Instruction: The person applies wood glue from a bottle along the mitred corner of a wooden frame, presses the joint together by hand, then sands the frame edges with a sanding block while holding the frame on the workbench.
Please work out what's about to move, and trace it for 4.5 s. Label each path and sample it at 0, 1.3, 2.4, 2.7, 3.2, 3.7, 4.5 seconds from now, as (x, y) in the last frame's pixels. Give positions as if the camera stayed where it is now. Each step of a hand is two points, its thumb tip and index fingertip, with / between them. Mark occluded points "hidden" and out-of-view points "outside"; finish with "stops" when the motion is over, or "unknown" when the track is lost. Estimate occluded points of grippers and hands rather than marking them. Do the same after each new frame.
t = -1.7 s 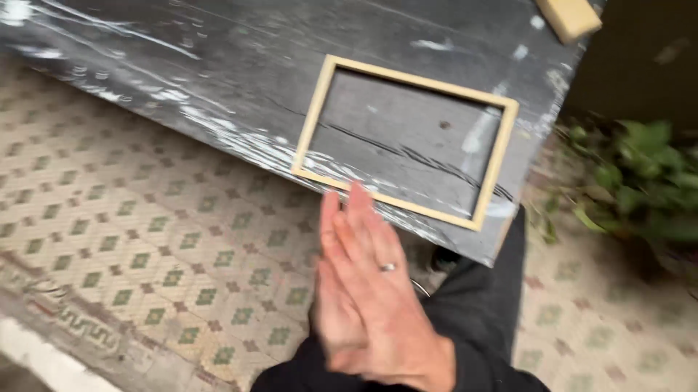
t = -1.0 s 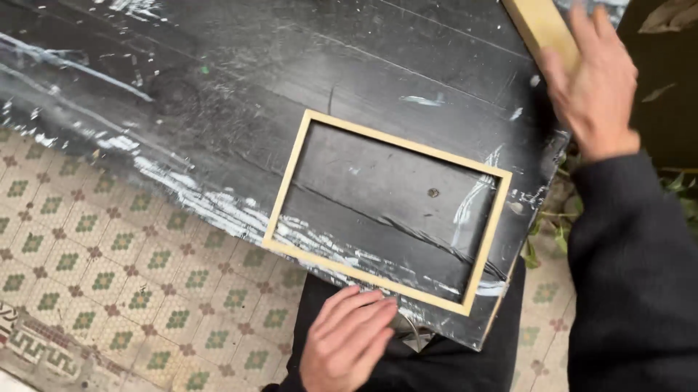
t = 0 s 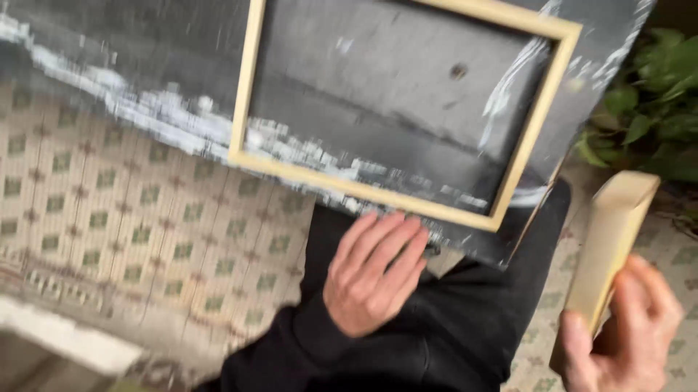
rectangular wooden frame: (395, 96) (417, 133) (406, 128) (396, 131) (393, 138) (401, 131) (410, 134)
yellow sanding block: (602, 267) (556, 249) (499, 236) (490, 264) (501, 267) (514, 266) (548, 238)
left hand: (419, 261)/(422, 235) (421, 245)/(440, 228) (413, 240)/(430, 225) (408, 239)/(424, 226) (405, 242)/(422, 229) (406, 238)/(425, 224) (413, 237)/(429, 222)
right hand: (569, 315)/(622, 282) (511, 278)/(525, 242) (508, 283)/(509, 249) (507, 285)/(512, 252) (509, 284)/(514, 253) (513, 281)/(518, 251) (514, 269)/(521, 237)

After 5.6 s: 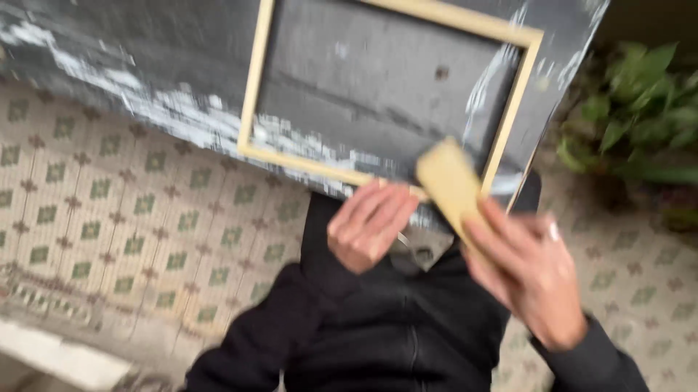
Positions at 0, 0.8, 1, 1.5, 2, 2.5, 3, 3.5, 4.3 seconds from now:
yellow sanding block: (461, 203) (486, 215) (476, 211) (482, 219) (477, 212) (471, 209) (469, 209) (462, 212) (478, 214)

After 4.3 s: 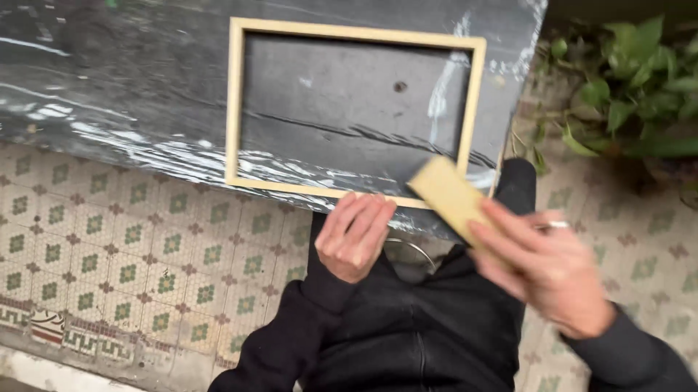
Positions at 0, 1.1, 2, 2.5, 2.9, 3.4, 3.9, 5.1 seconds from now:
yellow sanding block: (461, 209) (477, 193) (450, 198) (452, 175) (465, 203) (471, 200) (468, 184) (457, 218)
right hand: (478, 242)/(472, 210) (486, 240)/(475, 206) (493, 251)/(475, 223) (472, 243)/(461, 207) (468, 246)/(463, 209) (471, 245)/(466, 211) (469, 244)/(464, 206) (491, 251)/(477, 220)

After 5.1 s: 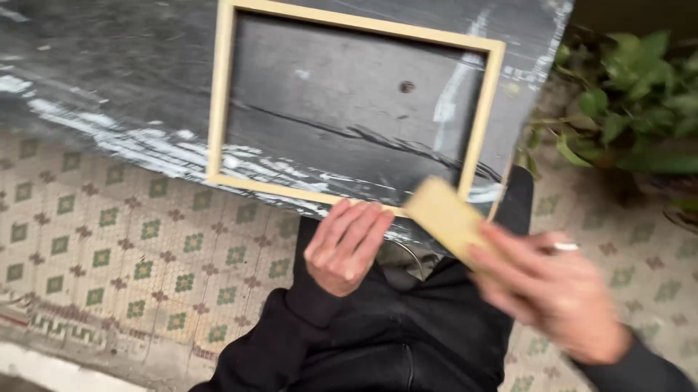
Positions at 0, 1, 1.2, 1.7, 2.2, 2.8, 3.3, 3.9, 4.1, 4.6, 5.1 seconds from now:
rectangular wooden frame: (350, 112) (343, 101) (338, 109) (345, 120) (375, 103) (370, 120) (399, 103) (398, 102) (395, 104) (401, 101) (393, 103)
yellow sanding block: (459, 229) (628, 248) (604, 267) (580, 269) (575, 262) (609, 241) (525, 234) (495, 195) (482, 210) (492, 206) (481, 199)
left hand: (374, 224)/(384, 211) (398, 254)/(380, 211) (395, 248)/(388, 218) (468, 178)/(455, 137) (416, 275)/(416, 244) (465, 226)/(460, 177) (382, 239)/(394, 207) (403, 226)/(416, 218) (402, 227)/(415, 220) (392, 222)/(403, 216) (393, 224)/(402, 216)
right hand: (492, 265)/(481, 233) (603, 302)/(623, 273) (590, 308)/(600, 311) (556, 301)/(593, 276) (558, 305)/(560, 307) (586, 287)/(627, 252) (526, 274)/(546, 229) (491, 259)/(482, 224) (483, 265)/(472, 232) (491, 260)/(481, 228) (482, 256)/(475, 222)

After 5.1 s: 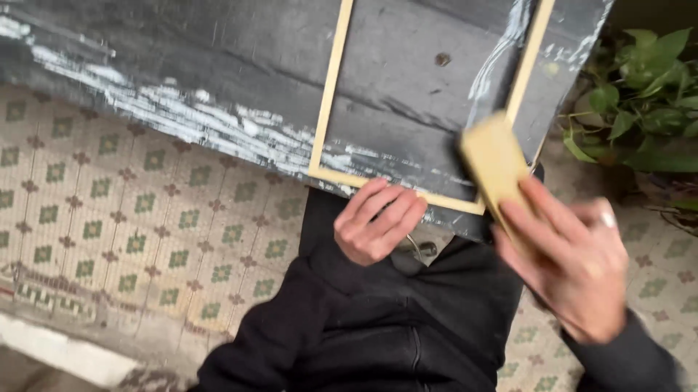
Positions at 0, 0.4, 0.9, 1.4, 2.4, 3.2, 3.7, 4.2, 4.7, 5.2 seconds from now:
rectangular wooden frame: (429, 72) (431, 66) (434, 64) (434, 63) (441, 63) (439, 71) (435, 67) (434, 69) stops
yellow sanding block: (506, 185) (474, 208) (477, 206) (479, 207) (479, 207) (513, 198) (511, 189) stops
right hand: (498, 244)/(499, 208) (485, 251)/(483, 216) (487, 247)/(486, 215) (486, 251)/(484, 222) (487, 249)/(490, 218) (506, 250)/(506, 219) (501, 243)/(503, 213) (498, 249)/(501, 217) (491, 245)/(503, 212) (495, 241)/(505, 210)

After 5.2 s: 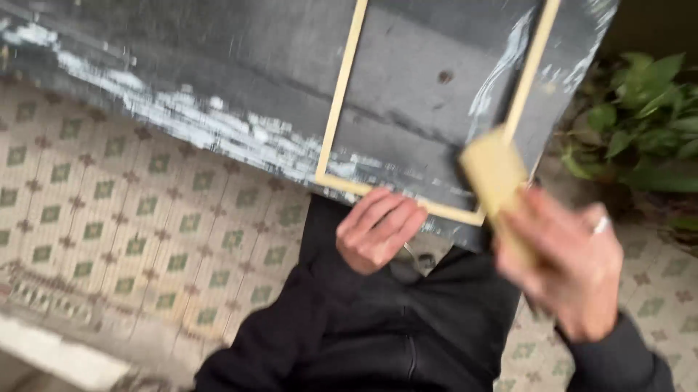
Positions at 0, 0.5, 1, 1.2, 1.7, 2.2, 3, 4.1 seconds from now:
yellow sanding block: (506, 198) (502, 209) (487, 218) (467, 215) (454, 202) (468, 201) (460, 207) (474, 220)
right hand: (492, 245)/(502, 214) (495, 253)/(500, 219) (490, 258)/(493, 227) (485, 255)/(485, 226) (477, 252)/(472, 217) (486, 257)/(491, 222) (477, 258)/(475, 220) (487, 266)/(483, 229)

